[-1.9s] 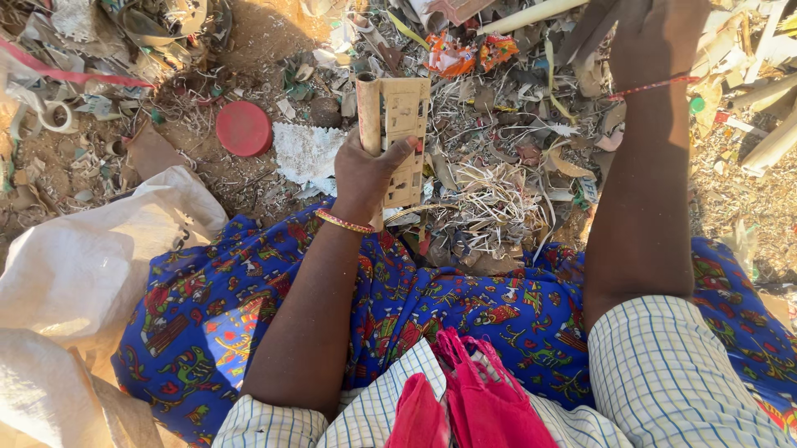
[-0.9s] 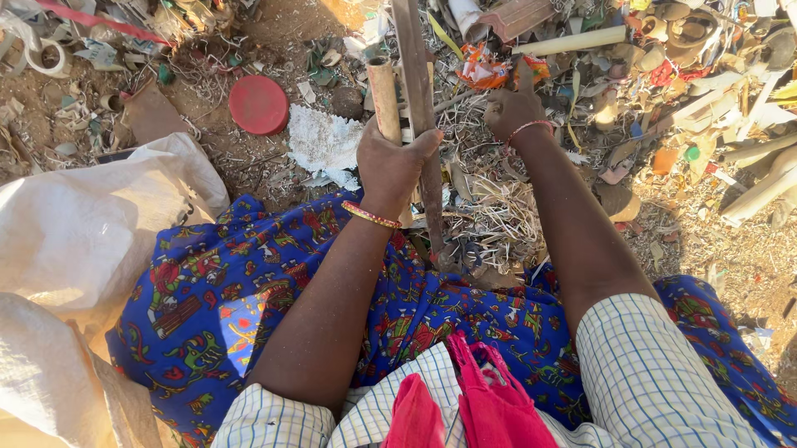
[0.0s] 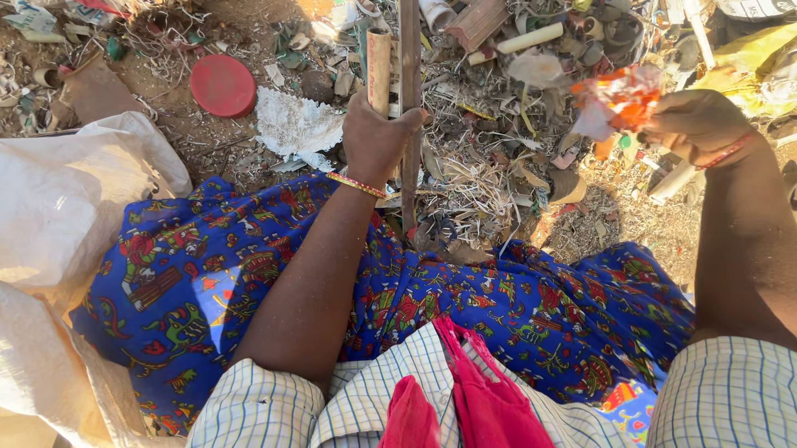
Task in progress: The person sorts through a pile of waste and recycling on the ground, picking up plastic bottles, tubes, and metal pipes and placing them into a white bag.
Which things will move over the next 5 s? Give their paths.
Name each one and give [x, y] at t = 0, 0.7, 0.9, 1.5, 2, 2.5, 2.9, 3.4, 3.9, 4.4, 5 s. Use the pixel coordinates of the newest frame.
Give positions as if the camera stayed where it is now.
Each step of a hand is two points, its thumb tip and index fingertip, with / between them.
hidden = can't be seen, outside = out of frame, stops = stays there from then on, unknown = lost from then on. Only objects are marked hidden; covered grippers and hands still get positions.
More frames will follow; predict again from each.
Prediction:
beige plastic pipe: [379, 77] [383, 83] [382, 82] [382, 85] [383, 85] [388, 83] [391, 86] [392, 91] [395, 91] [396, 93] [401, 89]
long brown strip: [410, 81] [416, 93] [414, 94] [414, 95] [415, 94] [420, 93] [421, 96] [423, 99] [425, 99] [425, 101] [430, 102]
crumpled orange wrapper: [619, 100] [602, 200] stops
left hand: [423, 115]/[389, 100] [427, 119]/[390, 101] [426, 122]/[391, 102] [426, 128]/[392, 105] [424, 127]/[392, 102] [428, 127]/[392, 103] [429, 131]/[395, 106] stops
right hand: [655, 128]/[645, 121] [612, 198]/[613, 196] [554, 181]/[552, 179] [518, 199]/[523, 195] [517, 172]/[515, 136] [607, 205]/[610, 204] [541, 141]/[543, 131] [559, 157]/[551, 153] [593, 166]/[601, 166] [532, 188]/[545, 153] [600, 121]/[600, 117]

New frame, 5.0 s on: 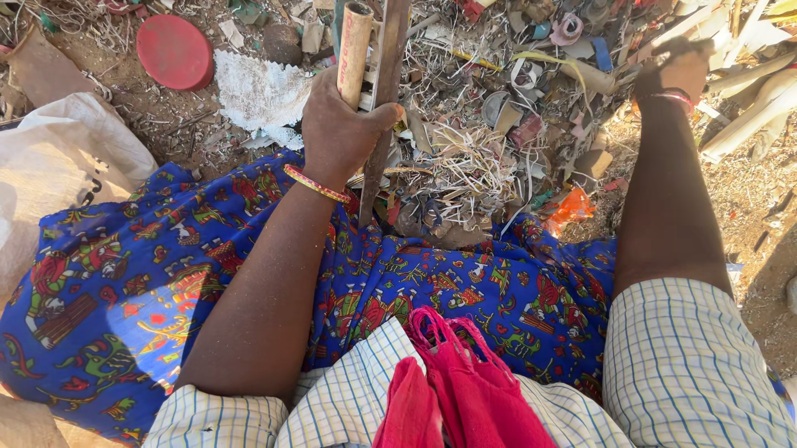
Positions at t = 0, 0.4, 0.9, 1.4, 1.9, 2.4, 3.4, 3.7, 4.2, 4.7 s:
beige plastic pipe: [352, 56] [353, 62] [358, 66] [362, 69] stops
long brown strip: [390, 68] [391, 72] [395, 75] [400, 77] [402, 76] [398, 77] stops
small gray pipe coupling: [528, 107] [527, 105] [525, 101] [602, 46] [568, 84] [543, 112] hidden hidden [551, 106] [552, 68]
gray-beige pipe fitting: [507, 117] [507, 117] [507, 117] [507, 117] [496, 113] [517, 112] hidden hidden [522, 114] [521, 45]
left hand: [394, 110]/[356, 77] [398, 114]/[359, 81] [401, 119]/[363, 85] [405, 122]/[364, 80] [405, 124]/[366, 79] [403, 123]/[367, 81] [402, 125]/[364, 83] [402, 127]/[364, 87] stops
right hand: [617, 70]/[618, 64] [532, 90]/[533, 78] [527, 113]/[525, 90] [616, 44]/[600, 27] [496, 106]/[519, 107] [524, 105]/[523, 91] [518, 95]/[520, 90] [514, 121]/[521, 94] [522, 103]/[512, 83] [539, 23]/[535, 34]

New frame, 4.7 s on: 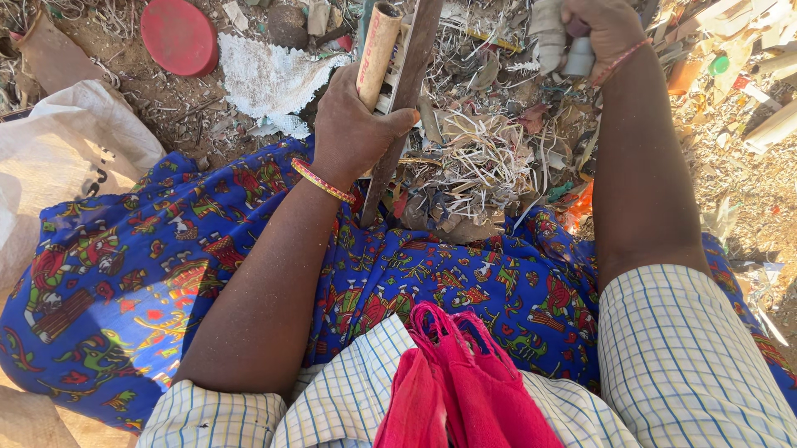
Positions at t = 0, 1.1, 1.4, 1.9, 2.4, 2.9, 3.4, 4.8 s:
small gray pipe coupling: [578, 57] [699, 63] [683, 91] [667, 90] [649, 88] hidden hidden hidden
gray-beige pipe fitting: [547, 31] [696, 22] [699, 49] hidden hidden hidden hidden hidden
short beige tube: [618, 58] [618, 58] [618, 58] [599, 51] [674, 25] [664, 9] outside hidden
right hand: [567, 8]/[561, 20] [732, 20]/[729, 21] [726, 29]/[704, 40] [597, 66]/[611, 50] [642, 45]/[649, 49] [588, 24]/[597, 27] [633, 7]/[634, 19] unknown

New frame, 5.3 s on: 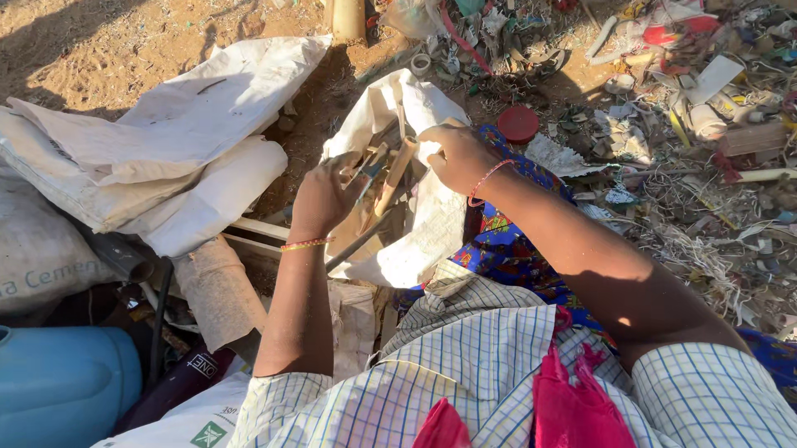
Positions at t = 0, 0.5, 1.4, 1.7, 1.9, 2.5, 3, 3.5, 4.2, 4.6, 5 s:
tan slotted plastic panel: [371, 168] [367, 151] [367, 151] [367, 151] [367, 151] [367, 151] [367, 151] [367, 151] hidden hidden hidden
white woven sack: [405, 180] [395, 176] [396, 167] [402, 158] [397, 157] [379, 153] [399, 174] stops
left hand: [362, 185]/[352, 162] [330, 162]/[324, 160] [387, 102]/[367, 75] [379, 34]/[373, 32] [371, 60]/[340, 26] [295, 166]/[285, 186] [340, 149]/[326, 145] [681, 230]/[683, 207] [682, 192]/[673, 181] [689, 178]/[684, 167] [691, 187]/[684, 174]
right hand: [432, 160]/[425, 137] [451, 169]/[433, 150] [459, 168]/[447, 157] [466, 157]/[454, 144] [470, 153]/[458, 142] [469, 147]/[453, 124] [489, 146]/[481, 126] [649, 157]/[647, 136] [746, 263]/[747, 256] [665, 229]/[682, 214] [643, 252]/[648, 246]

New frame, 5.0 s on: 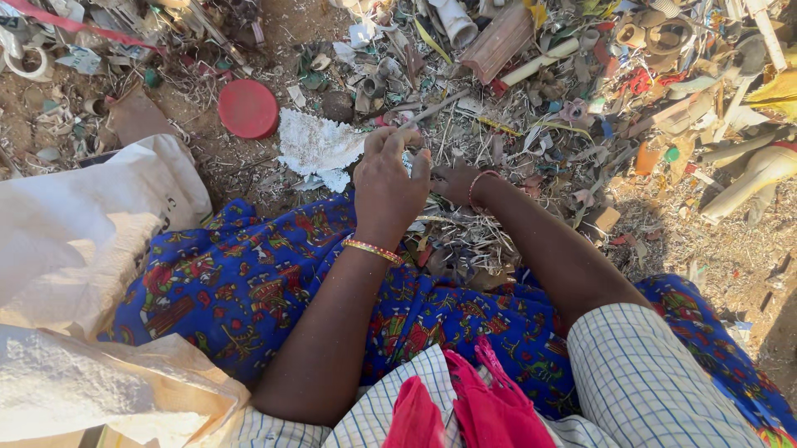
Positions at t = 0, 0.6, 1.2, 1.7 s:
right hand: [429, 188]/[432, 170] [450, 158]/[453, 137] [447, 178]/[446, 165] [509, 167]/[506, 150]

